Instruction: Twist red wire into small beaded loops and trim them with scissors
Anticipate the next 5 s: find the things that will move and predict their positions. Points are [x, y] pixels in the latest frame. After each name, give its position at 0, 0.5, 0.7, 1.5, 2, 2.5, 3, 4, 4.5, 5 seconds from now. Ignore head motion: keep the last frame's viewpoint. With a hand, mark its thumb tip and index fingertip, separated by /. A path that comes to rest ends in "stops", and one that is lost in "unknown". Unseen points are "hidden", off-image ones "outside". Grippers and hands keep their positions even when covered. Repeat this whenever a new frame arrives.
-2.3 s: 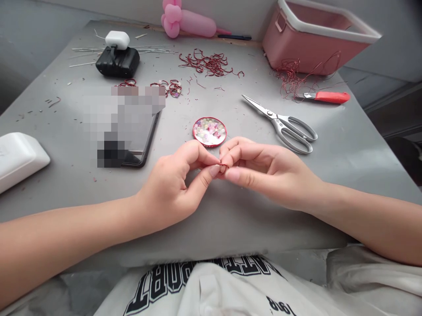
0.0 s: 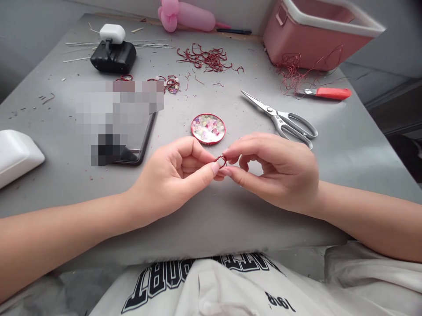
small red wire loop with bead: [221, 162] [225, 179] [223, 174] [225, 184] [221, 172] [222, 173] [222, 175] [224, 182] [224, 178] [223, 172]
left hand: [227, 169]/[212, 169] [225, 187]/[216, 185] [220, 180]/[214, 178] [214, 185]/[215, 189] [217, 181]/[212, 182] [215, 179]/[214, 182] [212, 173]/[216, 178] [210, 182]/[215, 191] [214, 178]/[215, 184] [216, 182]/[215, 185]
right hand: [226, 166]/[224, 171] [228, 168]/[229, 184] [226, 174]/[226, 182] [223, 172]/[226, 194] [228, 171]/[221, 176] [223, 171]/[223, 179] [221, 186]/[224, 185] [229, 173]/[228, 182] [224, 165]/[227, 178] [232, 171]/[224, 175]

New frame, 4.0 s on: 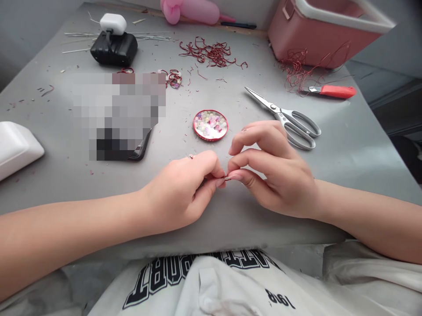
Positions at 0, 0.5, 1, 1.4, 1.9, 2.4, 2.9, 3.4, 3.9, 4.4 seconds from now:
small red wire loop with bead: [227, 178] [227, 174] [226, 169] [225, 173] [226, 174] [225, 174] [226, 174] [227, 176] [225, 166] [227, 177]
left hand: [212, 179]/[217, 187] [216, 175]/[218, 180] [218, 179]/[217, 181] [218, 176]/[217, 184] [216, 176]/[215, 182] [216, 177]/[213, 183] [224, 183]/[218, 185] [222, 182]/[217, 185] [224, 176]/[215, 176] [222, 183]/[217, 186]
right hand: [232, 170]/[231, 179] [228, 161]/[230, 174] [235, 167]/[227, 171] [226, 170]/[229, 182] [223, 179]/[228, 181] [230, 172]/[231, 182] [232, 177]/[233, 184] [229, 170]/[231, 183] [233, 161]/[235, 161] [232, 176]/[231, 185]

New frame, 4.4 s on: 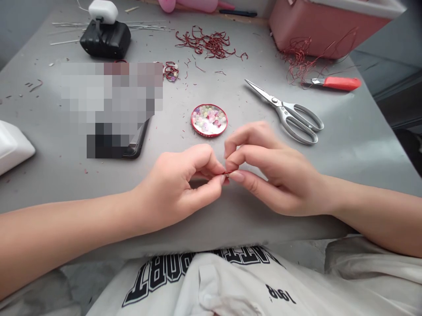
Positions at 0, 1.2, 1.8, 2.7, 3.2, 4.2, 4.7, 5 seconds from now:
small red wire loop with bead: [227, 175] [224, 167] [226, 170] [231, 163] [234, 165] [234, 166] [233, 170] [233, 170]
left hand: [222, 181]/[217, 184] [227, 169]/[219, 178] [230, 170]/[222, 177] [239, 173]/[223, 168] [251, 166]/[226, 165] [236, 169]/[227, 168] [232, 174]/[226, 176] [234, 172]/[228, 175]
right hand: [232, 173]/[231, 182] [227, 165]/[230, 172] [231, 167]/[232, 175] [231, 166]/[236, 170] [233, 173]/[239, 176] [237, 162]/[239, 173] [235, 168]/[238, 180] [234, 167]/[240, 180]

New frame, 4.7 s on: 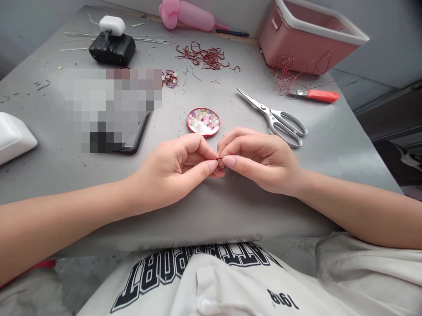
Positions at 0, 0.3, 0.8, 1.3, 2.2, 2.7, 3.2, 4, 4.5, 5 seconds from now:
small red wire loop with bead: [221, 163] [222, 163] [222, 170] [222, 160] [221, 165] [217, 151] [209, 135] [208, 135] [210, 141] [208, 133]
silver scissors: [271, 113] [271, 113] [271, 113] [271, 113] [271, 113] [271, 113] [270, 113] [244, 136] [246, 141] [248, 142]
left hand: [221, 166]/[215, 168] [222, 165]/[217, 167] [222, 167]/[219, 171] [224, 169]/[220, 164] [224, 169]/[219, 169] [222, 149]/[219, 150] [213, 137]/[206, 138] [208, 136]/[211, 128] [209, 145]/[217, 132] [204, 144]/[219, 134]
right hand: [223, 161]/[226, 172] [222, 161]/[227, 173] [223, 164]/[229, 176] [224, 161]/[223, 166] [226, 163]/[225, 172] [245, 123]/[238, 128] [273, 122]/[299, 123] [237, 148]/[256, 135] [241, 151]/[257, 143] [240, 154]/[262, 147]

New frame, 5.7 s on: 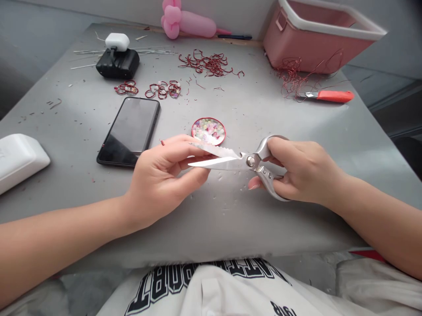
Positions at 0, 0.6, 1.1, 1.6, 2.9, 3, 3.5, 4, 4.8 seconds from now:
small red wire loop with bead: [212, 157] [220, 155] [222, 155] [223, 159] [225, 168] [225, 168] [224, 167] [223, 166] [217, 149]
silver scissors: [255, 162] [260, 156] [258, 156] [260, 160] [263, 164] [264, 165] [263, 165] [263, 164] [280, 133]
left hand: [208, 164]/[225, 161] [210, 167]/[230, 157] [213, 170]/[232, 157] [211, 169]/[239, 166] [200, 173]/[234, 179] [200, 173]/[233, 180] [200, 172]/[230, 178] [205, 172]/[233, 177] [220, 156]/[218, 147]
right hand: [249, 176]/[271, 166] [248, 170]/[276, 154] [247, 170]/[274, 156] [247, 176]/[278, 164] [251, 175]/[290, 170] [252, 175]/[290, 169] [252, 175]/[290, 167] [252, 171]/[291, 168] [268, 160]/[281, 148]

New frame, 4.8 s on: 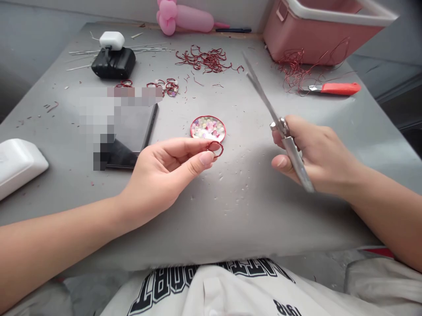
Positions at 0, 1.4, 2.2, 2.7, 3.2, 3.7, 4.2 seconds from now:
small red wire loop with bead: [216, 149] [217, 155] [211, 150] [214, 152] [222, 163] [220, 168] [223, 173]
silver scissors: [282, 130] [257, 157] [267, 138] [284, 114] [287, 117] stops
left hand: [220, 156]/[217, 147] [216, 164]/[220, 157] [211, 149]/[207, 147] [215, 155]/[213, 142] [229, 167]/[217, 156] [232, 179]/[217, 166] [224, 177]/[216, 174]
right hand: [271, 159]/[284, 146] [246, 171]/[271, 157] [251, 161]/[292, 157] [287, 130]/[311, 132] [245, 165]/[243, 168] [213, 182]/[226, 173] [221, 170]/[224, 170]

